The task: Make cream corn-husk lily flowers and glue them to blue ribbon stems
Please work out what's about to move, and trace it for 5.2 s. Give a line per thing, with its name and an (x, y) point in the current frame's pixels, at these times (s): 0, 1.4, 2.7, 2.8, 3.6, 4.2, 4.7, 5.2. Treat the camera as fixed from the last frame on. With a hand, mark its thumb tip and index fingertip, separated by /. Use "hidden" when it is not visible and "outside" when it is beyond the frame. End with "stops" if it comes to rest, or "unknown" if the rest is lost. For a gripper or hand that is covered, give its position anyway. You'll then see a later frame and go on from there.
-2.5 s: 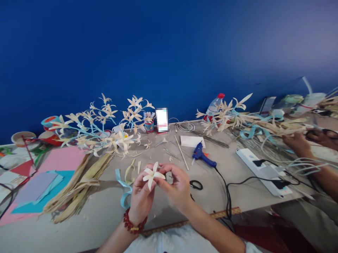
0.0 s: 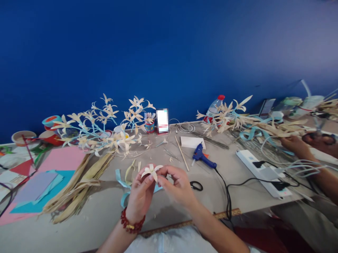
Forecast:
cream corn-husk lily flower: (152, 172) (150, 174) (146, 173) (146, 173) (145, 182) (143, 180) (145, 174) (146, 170)
light blue ribbon: (157, 188) (157, 187) (155, 186) (156, 185) (157, 199) (157, 199) (153, 196) (154, 194)
left hand: (152, 175)/(150, 168) (152, 176)/(152, 171) (151, 176)/(150, 173) (150, 176)/(150, 176) (151, 187)/(150, 187) (149, 185)/(150, 182) (151, 178)/(151, 177) (150, 173)/(148, 168)
right hand: (158, 177)/(158, 181) (157, 179)/(157, 182) (159, 179)/(157, 182) (161, 177)/(159, 185) (155, 188)/(155, 194) (153, 190)/(153, 191) (159, 186)/(156, 190) (158, 183)/(156, 187)

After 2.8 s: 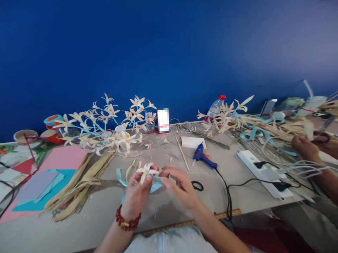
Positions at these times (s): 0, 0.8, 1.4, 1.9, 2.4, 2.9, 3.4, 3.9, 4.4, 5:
cream corn-husk lily flower: (146, 172) (145, 181) (143, 179) (146, 174) (146, 169) stops
light blue ribbon: (156, 185) (157, 198) (157, 198) (154, 195) (154, 193) (156, 201) (156, 203) (153, 208) (154, 207) (157, 195)
left hand: (151, 175)/(150, 175) (152, 186)/(150, 186) (150, 184)/(151, 182) (152, 177)/(151, 176) (150, 172)/(148, 167) (151, 173)/(149, 171) (152, 174)/(150, 170) (154, 175)/(152, 178) (153, 175)/(152, 175) (153, 175)/(150, 171)
right hand: (162, 177)/(160, 185) (156, 187)/(156, 194) (154, 189)/(154, 190) (159, 185)/(156, 189) (158, 182)/(156, 186) (156, 174)/(158, 178) (155, 178)/(159, 179) (156, 176)/(161, 179) (157, 176)/(160, 181) (156, 178)/(158, 182)

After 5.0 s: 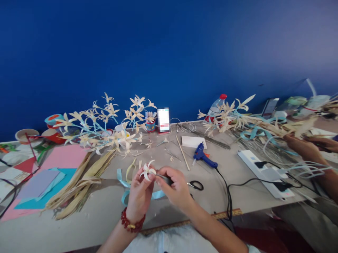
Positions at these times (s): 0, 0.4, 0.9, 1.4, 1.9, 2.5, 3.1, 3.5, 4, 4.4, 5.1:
light blue ribbon: (157, 195) (155, 208) (156, 206) (156, 205) (157, 202) (157, 202) (158, 200) (158, 202) (156, 207) stops
left hand: (153, 174)/(151, 170) (153, 174)/(152, 174) (152, 173)/(152, 174) (151, 174)/(151, 173) (153, 175)/(150, 169) (152, 175)/(150, 171) (155, 177)/(151, 176) (154, 175)/(152, 173) (154, 175)/(152, 175) (153, 175)/(151, 175) (152, 174)/(152, 178)

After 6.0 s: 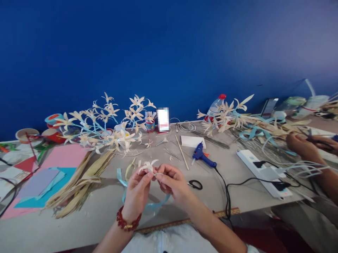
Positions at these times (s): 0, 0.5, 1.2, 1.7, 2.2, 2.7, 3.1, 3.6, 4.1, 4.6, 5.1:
light blue ribbon: (154, 206) (157, 200) (157, 198) (156, 204) (158, 199) (158, 196) (157, 195) (156, 199) (156, 197) (155, 203) (156, 197)

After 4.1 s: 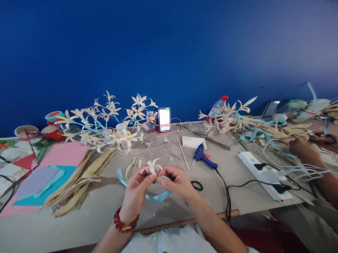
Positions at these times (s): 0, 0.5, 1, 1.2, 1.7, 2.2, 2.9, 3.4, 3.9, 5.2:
light blue ribbon: (158, 197) (157, 204) (158, 198) (158, 199) (158, 197) (157, 202) (153, 198) (156, 195) (151, 197) (152, 194)

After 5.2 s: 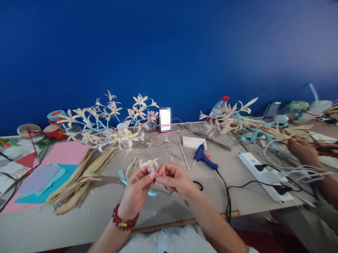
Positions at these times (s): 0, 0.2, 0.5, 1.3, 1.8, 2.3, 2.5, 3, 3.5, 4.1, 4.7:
light blue ribbon: (153, 193) (153, 192) (153, 192) (153, 190) (154, 191) (154, 190) (154, 187) (153, 187) (153, 188) (153, 187) (163, 179)
right hand: (158, 179)/(161, 178) (158, 179)/(162, 177) (158, 180)/(162, 177) (158, 176)/(161, 177) (159, 178)/(163, 176) (158, 176)/(163, 177) (157, 174)/(162, 176) (158, 177)/(163, 174) (159, 177)/(161, 177) (158, 175)/(162, 177) (169, 178)/(169, 173)

